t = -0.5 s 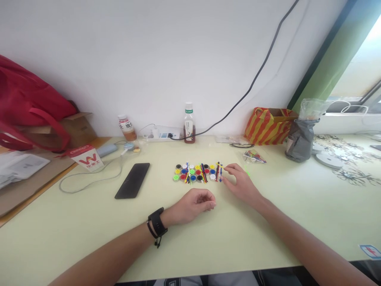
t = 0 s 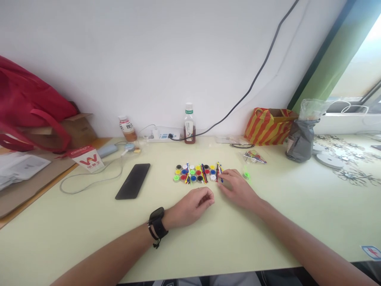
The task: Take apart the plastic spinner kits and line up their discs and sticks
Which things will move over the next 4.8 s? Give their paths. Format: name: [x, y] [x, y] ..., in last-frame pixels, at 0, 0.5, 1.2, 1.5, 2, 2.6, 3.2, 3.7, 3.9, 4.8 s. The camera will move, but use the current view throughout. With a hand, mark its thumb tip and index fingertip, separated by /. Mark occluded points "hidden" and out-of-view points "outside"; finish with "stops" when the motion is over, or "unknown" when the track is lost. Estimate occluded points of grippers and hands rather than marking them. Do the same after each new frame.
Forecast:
white plastic spinner disc: [213, 177] [214, 177] [210, 191] [209, 197] [211, 199] [208, 191] [203, 182] [208, 186] [207, 186] [209, 190]
white plastic stick: [219, 169] [223, 170] [236, 164] [231, 168] [240, 163] [234, 169] [224, 173] [210, 187] [208, 189] [214, 190]
left hand: [214, 201]/[211, 206] [217, 212]/[220, 183] [208, 194]/[215, 193] [209, 199]/[210, 198] [210, 204]/[214, 199] [208, 195]/[211, 188] [207, 186]/[206, 179] [212, 194]/[213, 183] [211, 192]/[214, 184] [211, 194]/[213, 190]
right hand: [221, 184]/[217, 180] [226, 173]/[224, 173] [237, 164]/[233, 163] [235, 169]/[228, 166] [241, 164]/[235, 157] [236, 165]/[233, 160] [229, 174]/[220, 173] [215, 189]/[207, 184] [215, 191]/[208, 186] [218, 186]/[213, 180]

